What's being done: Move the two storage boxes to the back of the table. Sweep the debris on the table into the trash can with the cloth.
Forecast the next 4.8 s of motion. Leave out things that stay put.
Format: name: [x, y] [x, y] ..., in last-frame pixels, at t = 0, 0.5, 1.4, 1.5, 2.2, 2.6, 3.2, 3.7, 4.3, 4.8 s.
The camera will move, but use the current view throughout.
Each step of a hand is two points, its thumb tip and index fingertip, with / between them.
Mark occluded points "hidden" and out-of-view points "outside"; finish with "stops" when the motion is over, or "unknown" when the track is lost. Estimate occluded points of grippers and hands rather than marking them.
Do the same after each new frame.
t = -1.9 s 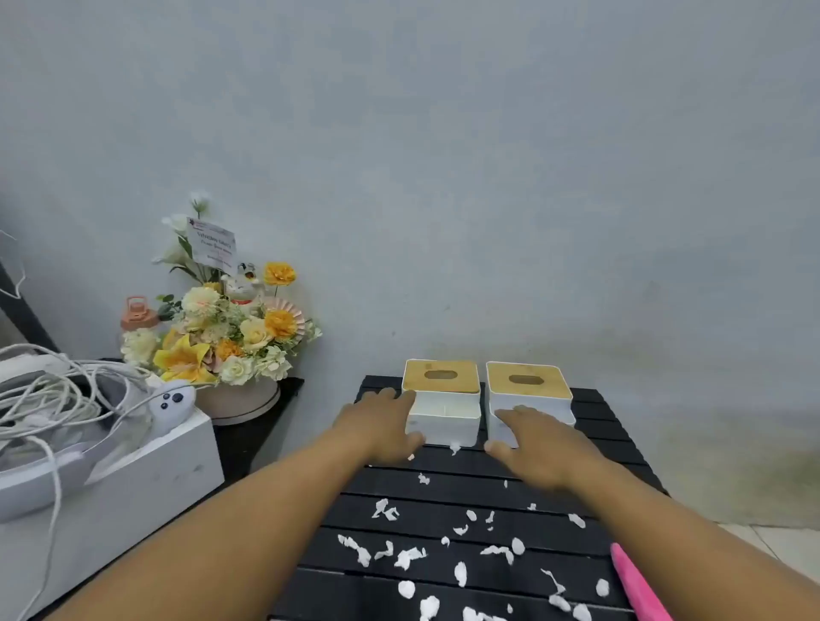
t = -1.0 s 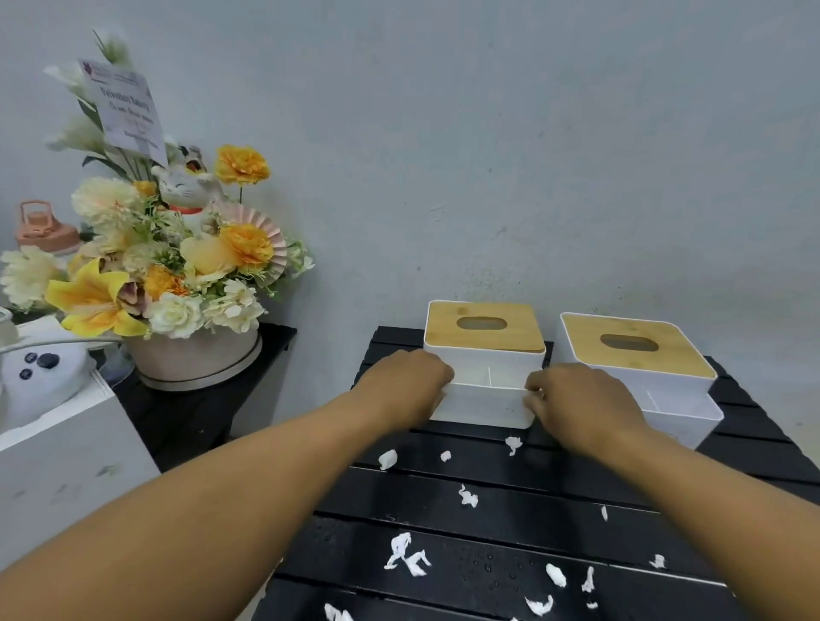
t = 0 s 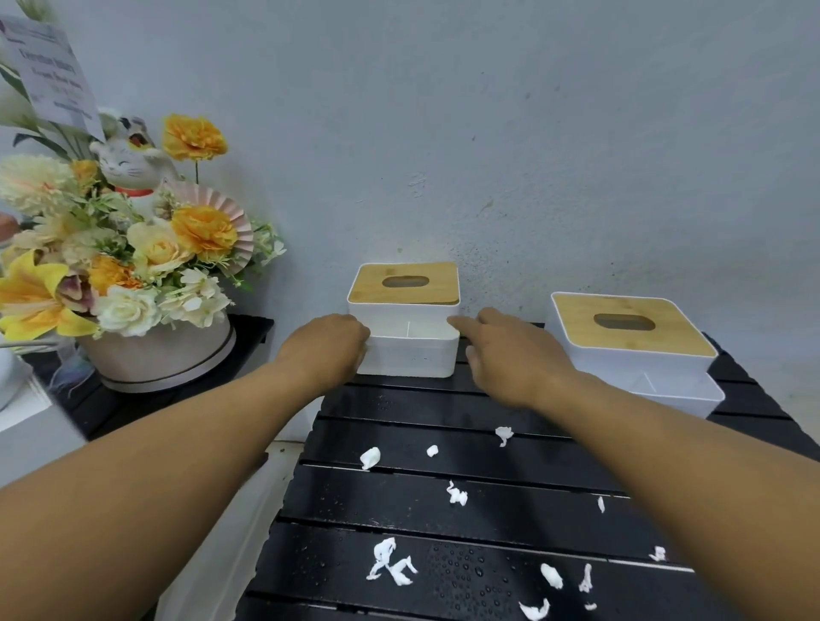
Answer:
white storage box with wooden lid: [630, 351] [622, 357] [507, 320] stops
pink cloth: outside outside outside outside outside outside outside outside [781, 432] [729, 450]
left hand: [363, 338]/[352, 348] [410, 338]/[414, 327] [401, 345]/[405, 338] [401, 345]/[406, 336] [429, 367]/[419, 317] [504, 390]/[496, 340] outside/[718, 529] outside/[679, 569] [622, 503]/[609, 438] [614, 464]/[590, 436]
right hand: [470, 349]/[449, 320] [595, 400]/[603, 328] [482, 352]/[485, 296] [479, 348]/[485, 293] [524, 356]/[519, 295] [684, 406]/[669, 374] outside outside outside outside/[771, 461]

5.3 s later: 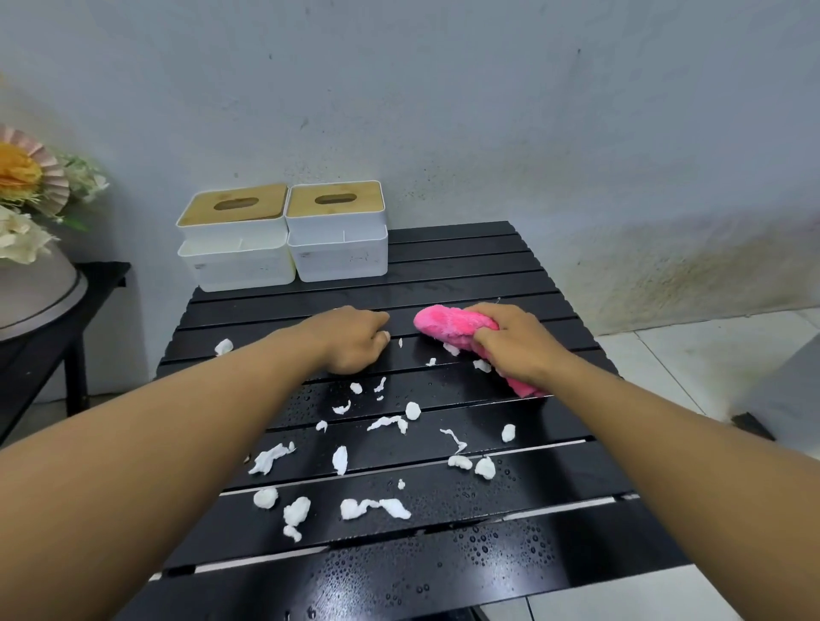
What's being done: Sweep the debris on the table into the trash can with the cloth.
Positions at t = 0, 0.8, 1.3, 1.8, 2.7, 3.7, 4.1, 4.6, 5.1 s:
pink cloth: [474, 337] [477, 344] [467, 369] [467, 380] [450, 402] [466, 408] [436, 449] [423, 456] [420, 453]
white paper scraps: [387, 429] [387, 429] [404, 419] [396, 425] [387, 447] [377, 504] [377, 514] [374, 514] [374, 496]
left hand: [386, 331]/[376, 329] [377, 352]/[367, 359] [357, 366]/[353, 370] [344, 387]/[345, 391] [312, 414]/[332, 421] [301, 429]/[327, 419] [287, 444]/[309, 440] [284, 454]/[314, 438] [278, 466]/[303, 463]
right hand: [484, 333]/[454, 321] [487, 351]/[457, 344] [468, 379]/[446, 377] [467, 401]/[450, 404] [446, 439]/[418, 440] [459, 455]/[435, 451] [415, 520]/[376, 519] [398, 526]/[362, 536] [394, 520]/[362, 515]

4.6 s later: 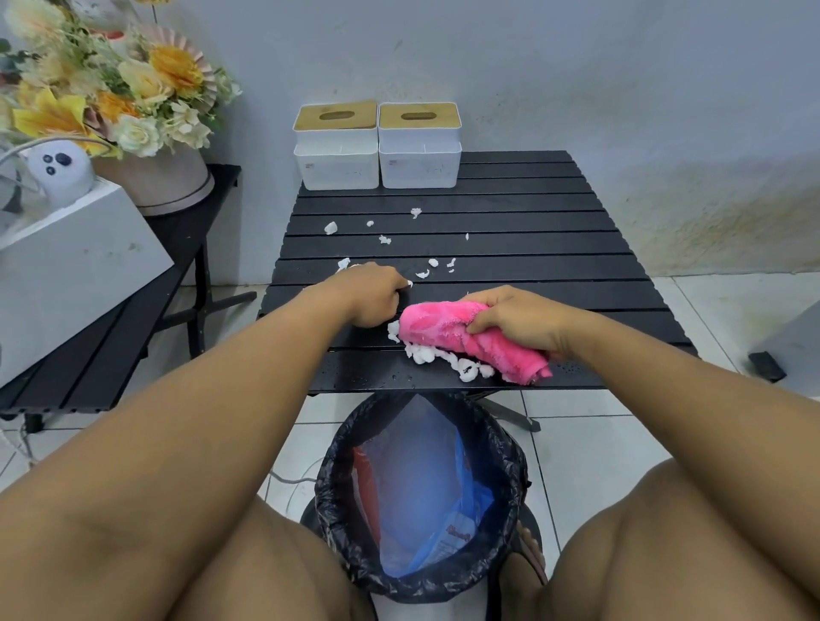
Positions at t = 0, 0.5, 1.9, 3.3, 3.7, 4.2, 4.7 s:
pink cloth: [471, 335] [468, 336] [454, 340] [427, 220] [428, 256] [424, 287] [423, 259]
white paper scraps: [438, 356] [433, 355] [403, 357] [403, 357] [392, 335] [389, 334] [383, 327]
left hand: [388, 292]/[404, 291] [385, 298]/[397, 305] [363, 297]/[382, 303] [318, 266]/[336, 262] [331, 273]/[350, 265] [333, 282]/[353, 278] [328, 276]/[351, 262]
right hand: [471, 328]/[449, 330] [469, 326]/[447, 322] [450, 329]/[425, 325] [429, 214]/[411, 218] [430, 247]/[411, 252] [422, 281]/[401, 287] [429, 252]/[402, 249]

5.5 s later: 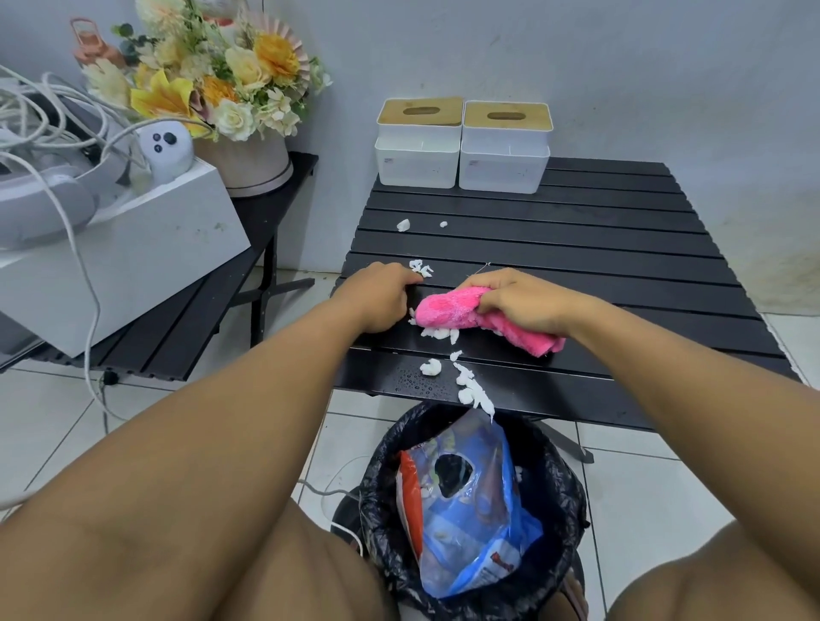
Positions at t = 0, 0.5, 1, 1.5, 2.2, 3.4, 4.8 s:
pink cloth: [486, 315] [500, 309] [493, 352] [498, 376] [516, 354] [511, 245] [437, 264]
white paper scraps: [452, 359] [455, 365] [457, 377] [446, 395] [433, 482] stops
left hand: [395, 289]/[422, 286] [397, 288]/[425, 281] [395, 293]/[411, 298] [395, 296]/[418, 294] [395, 298]/[421, 289] [370, 276]/[380, 278] [362, 266]/[374, 248]
right hand: [484, 308]/[453, 309] [503, 296]/[474, 291] [491, 339]/[456, 342] [495, 364]/[459, 368] [512, 344]/[479, 344] [519, 224]/[505, 230] [440, 280]/[403, 264]

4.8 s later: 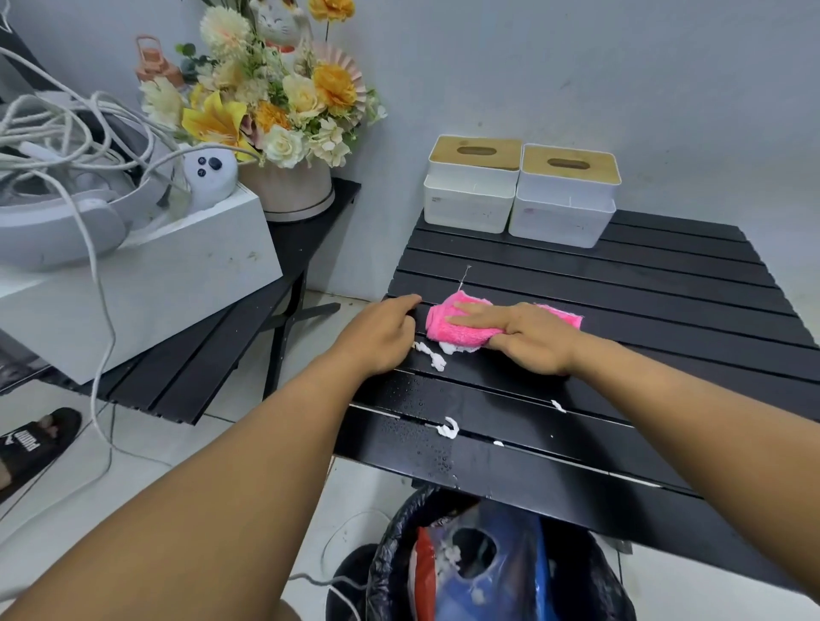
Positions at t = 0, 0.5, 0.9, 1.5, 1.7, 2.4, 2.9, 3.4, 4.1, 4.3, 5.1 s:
pink cloth: [484, 323] [502, 342] [467, 334] [468, 401] [506, 347] [490, 379] [488, 389] [450, 399] [469, 443] [481, 460] [514, 518]
left hand: [400, 317]/[415, 296] [399, 327]/[414, 323] [386, 335]/[400, 331] [387, 337]/[409, 311] [389, 339]/[413, 319] [397, 346]/[417, 318] [400, 351]/[420, 324] [388, 353]/[414, 330] [392, 345]/[418, 328] stops
right hand: [486, 341]/[447, 319] [499, 342]/[466, 319] [465, 342]/[431, 325] [482, 417]/[431, 406] [495, 338]/[461, 321] [479, 407]/[451, 363] [484, 405]/[458, 376] [449, 410]/[413, 401] [476, 463]/[430, 453] [484, 477]/[440, 470] [521, 522]/[473, 530]

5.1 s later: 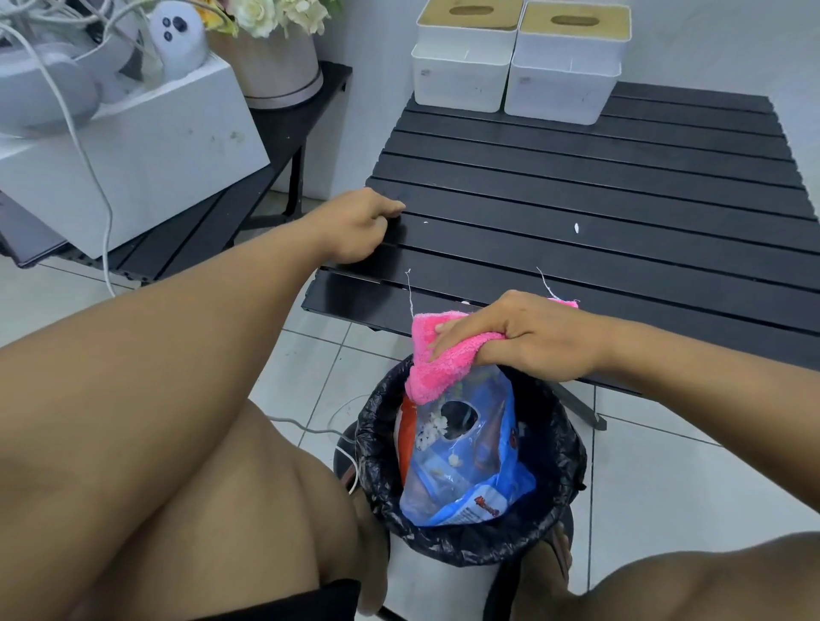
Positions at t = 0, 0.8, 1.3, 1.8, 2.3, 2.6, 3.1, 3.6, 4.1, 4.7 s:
pink cloth: [464, 348] [479, 293] [516, 303] [481, 211] [459, 334] [563, 234] [584, 235] [499, 305] [485, 355] [477, 255]
left hand: [370, 217]/[398, 204] [375, 219]/[406, 203] [375, 220]/[404, 204] [366, 228]/[392, 223] [369, 229]/[391, 228] [397, 230]/[428, 208] [406, 227]/[433, 203] [399, 229]/[429, 208] [394, 230]/[424, 212] [392, 228]/[424, 212]
right hand: [470, 352]/[427, 358] [479, 299]/[444, 292] [503, 280]/[467, 284] [477, 215]/[452, 201] [467, 339]/[431, 327] [564, 205]/[528, 195] [577, 194]/[556, 194] [485, 292]/[453, 282] [469, 322]/[433, 331] [474, 274]/[469, 214]

